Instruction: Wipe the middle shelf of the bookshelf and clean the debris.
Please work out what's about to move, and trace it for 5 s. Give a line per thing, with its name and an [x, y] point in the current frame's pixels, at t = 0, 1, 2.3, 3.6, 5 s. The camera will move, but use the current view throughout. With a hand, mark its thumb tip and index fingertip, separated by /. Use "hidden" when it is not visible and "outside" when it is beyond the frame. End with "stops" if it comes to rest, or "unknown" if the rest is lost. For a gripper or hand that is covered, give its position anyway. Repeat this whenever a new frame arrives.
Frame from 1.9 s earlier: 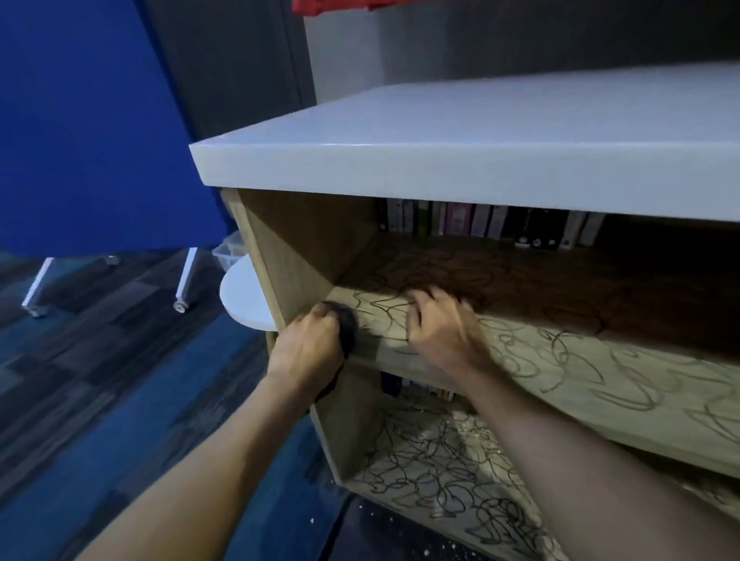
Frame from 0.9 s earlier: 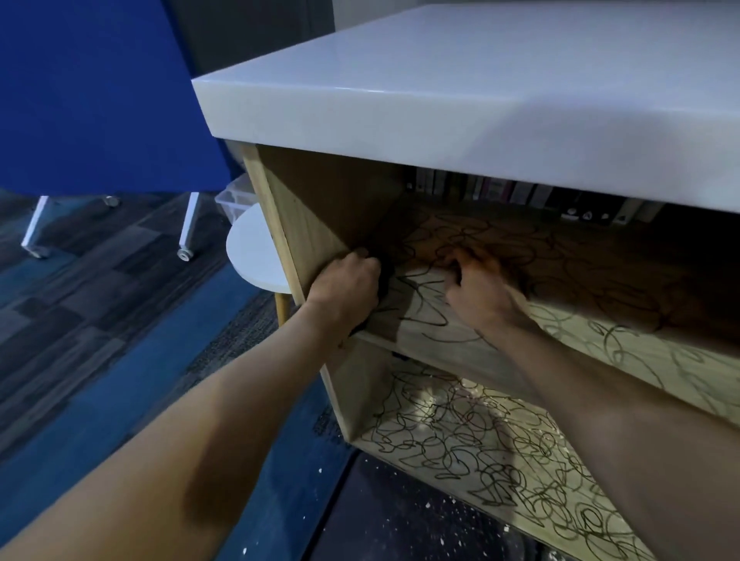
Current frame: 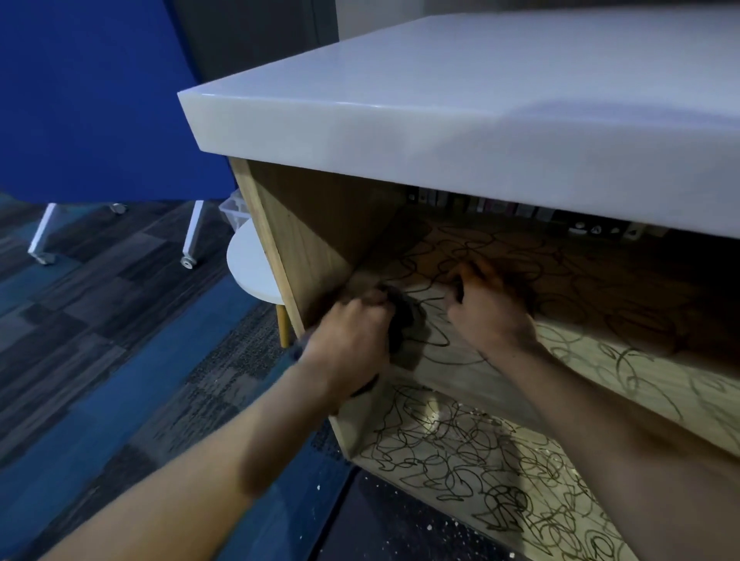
dark gray cleaning cloth: [376, 327] [356, 303] [367, 305] [353, 326] [377, 305]
left hand: [387, 318]/[398, 301] [369, 299]/[364, 294] [387, 294]/[386, 289] [344, 317]/[347, 295] [398, 277]/[395, 266]
right hand: [449, 288]/[453, 274] [450, 285]/[456, 274] [492, 274]/[483, 261] [434, 294]/[422, 277] [476, 259]/[477, 255]

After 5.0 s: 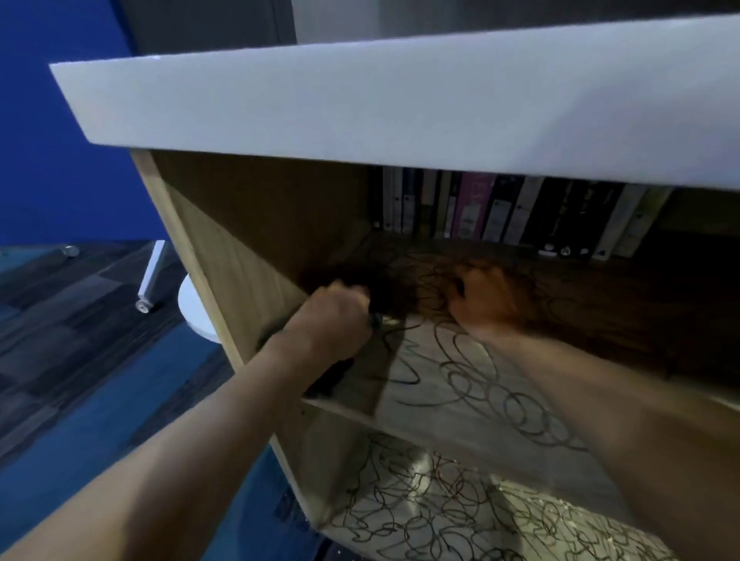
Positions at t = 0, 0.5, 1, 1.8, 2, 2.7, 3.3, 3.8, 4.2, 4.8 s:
dark gray cleaning cloth: [339, 338] [350, 313] [362, 293] [376, 270] [411, 291] [392, 295] [408, 296] [367, 293] [353, 323] [364, 342]
left hand: [361, 304]/[358, 293] [366, 283]/[360, 268] [378, 275]/[375, 259] [386, 254]/[379, 237] [418, 274]/[414, 258] [410, 275]/[412, 254] [416, 278]/[420, 259] [389, 272]/[394, 255] [378, 293]/[385, 275] [402, 315]/[419, 298]
right hand: [446, 282]/[446, 278] [469, 275]/[470, 266] [471, 278]/[472, 259] [473, 276]/[474, 261] [471, 273]/[474, 258] [481, 273]/[483, 260] [474, 269]/[477, 257] [475, 274]/[480, 257] stops

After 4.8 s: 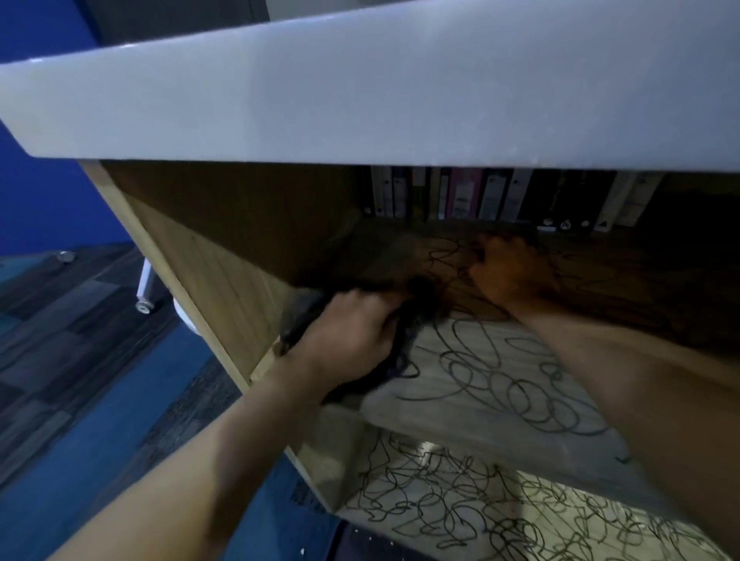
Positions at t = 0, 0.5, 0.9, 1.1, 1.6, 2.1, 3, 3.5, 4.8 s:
dark gray cleaning cloth: [361, 340] [321, 351] [331, 333] [313, 367] [318, 393] [324, 338] [385, 279] [400, 252] [390, 261]
left hand: [397, 309]/[415, 289] [338, 315]/[371, 293] [347, 310]/[386, 300] [332, 340]/[371, 332] [344, 391]/[388, 386] [350, 312]/[377, 290] [404, 262]/[410, 248] [418, 258]/[413, 263] [405, 246]/[421, 233]
right hand: [476, 258]/[476, 240] [474, 263]/[477, 242] [474, 263]/[479, 240] [476, 263]/[478, 241] [471, 256]/[475, 247] [475, 262]/[479, 247] [489, 252]/[490, 244] [528, 235]/[543, 235] [491, 244]/[491, 240]

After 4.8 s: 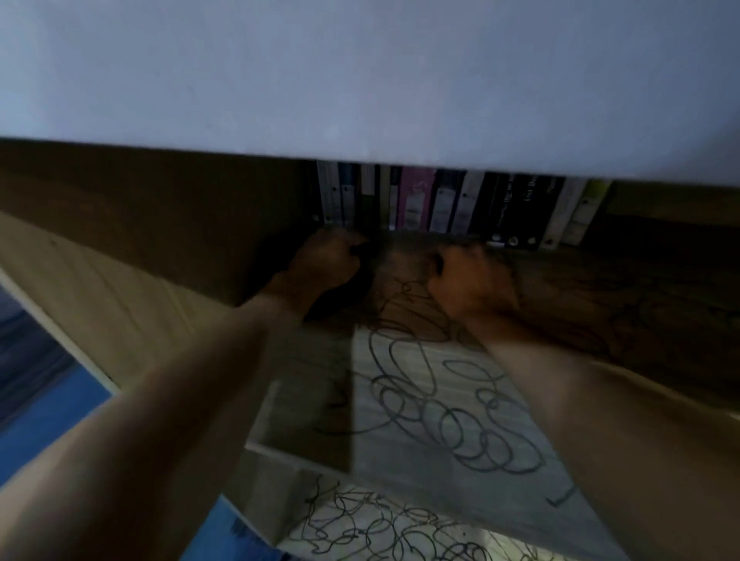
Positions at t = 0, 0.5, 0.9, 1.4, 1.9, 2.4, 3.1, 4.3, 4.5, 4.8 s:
dark gray cleaning cloth: [335, 273] [339, 293] [311, 281] [347, 330] [296, 322] [287, 343] [315, 358] [263, 381] [259, 429] [262, 451]
left hand: [351, 257]/[369, 244] [360, 281]/[386, 265] [326, 263]/[335, 253] [372, 309]/[404, 298] [321, 300]/[358, 286] [321, 327]/[357, 318] [352, 341]/[392, 331] [291, 358]/[344, 346] [279, 417]/[334, 417] [281, 448]/[340, 457]
right hand: [437, 259]/[439, 254] [440, 268]/[440, 261] [437, 264]/[442, 253] [439, 262]/[435, 256] [405, 265]/[410, 265] [384, 310]/[367, 277] [418, 309]/[390, 256] [421, 312]/[411, 290] [434, 314]/[414, 293] [440, 308]/[425, 303]

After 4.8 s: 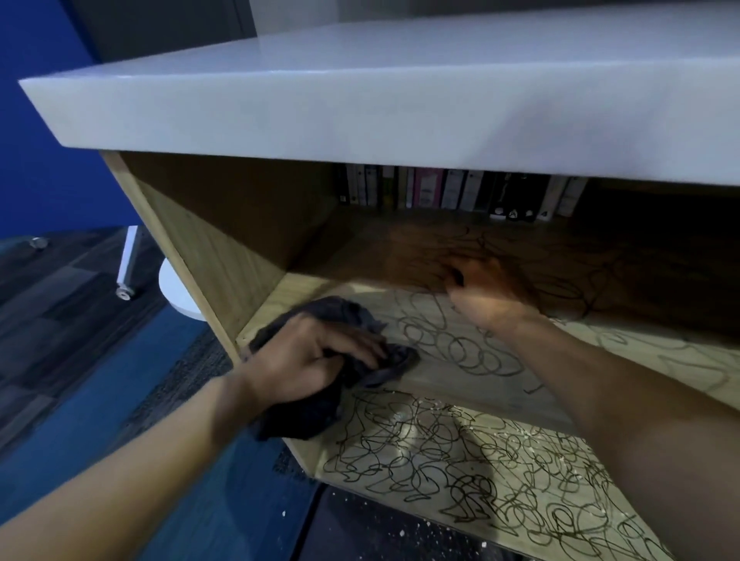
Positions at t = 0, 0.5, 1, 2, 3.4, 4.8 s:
dark gray cleaning cloth: [324, 363] [308, 322] [310, 374] [342, 309] [344, 310] [360, 273]
left hand: [337, 362]/[379, 368] [321, 292]/[359, 283] [328, 378]/[366, 366] [309, 267]/[337, 232] [365, 295]/[376, 283] [377, 264]/[390, 252]
right hand: [451, 266]/[439, 264] [447, 267]/[438, 264] [445, 269]/[439, 262] [439, 264]/[435, 251] [445, 264]/[437, 252] [488, 257]/[483, 244]

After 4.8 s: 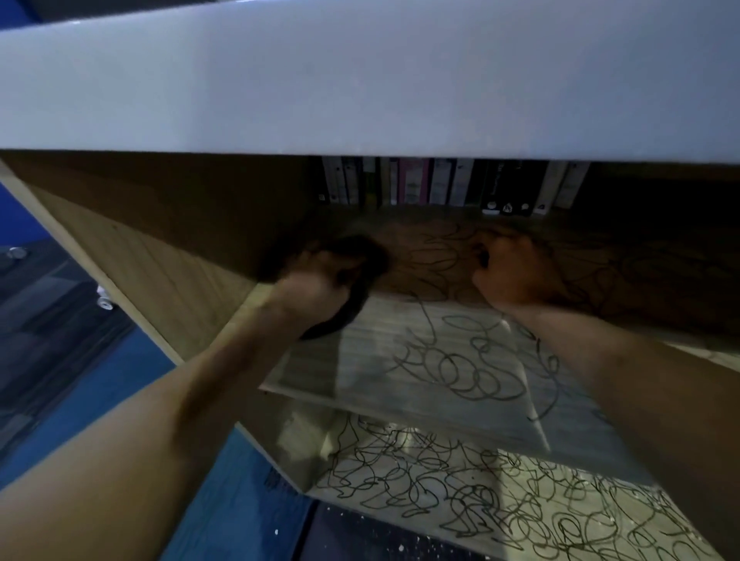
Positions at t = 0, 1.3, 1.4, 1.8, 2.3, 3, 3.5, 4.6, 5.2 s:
dark gray cleaning cloth: [339, 281] [383, 315] [349, 279] [359, 255] [377, 272] [350, 252] [349, 259] [361, 263] [368, 255]
left hand: [357, 271]/[372, 256] [409, 303]/[428, 287] [370, 264]/[387, 252] [382, 234]/[394, 227] [399, 259]/[416, 251] [374, 232]/[385, 227] [362, 207]/[329, 205] [401, 248]/[401, 228] [408, 240]/[408, 224]
right hand: [480, 258]/[474, 243] [496, 253]/[482, 235] [496, 253]/[482, 235] [493, 254]/[483, 234] [500, 242]/[494, 228] [501, 244]/[497, 222] [497, 242]/[501, 221] [497, 244]/[495, 223] [500, 245]/[503, 226]

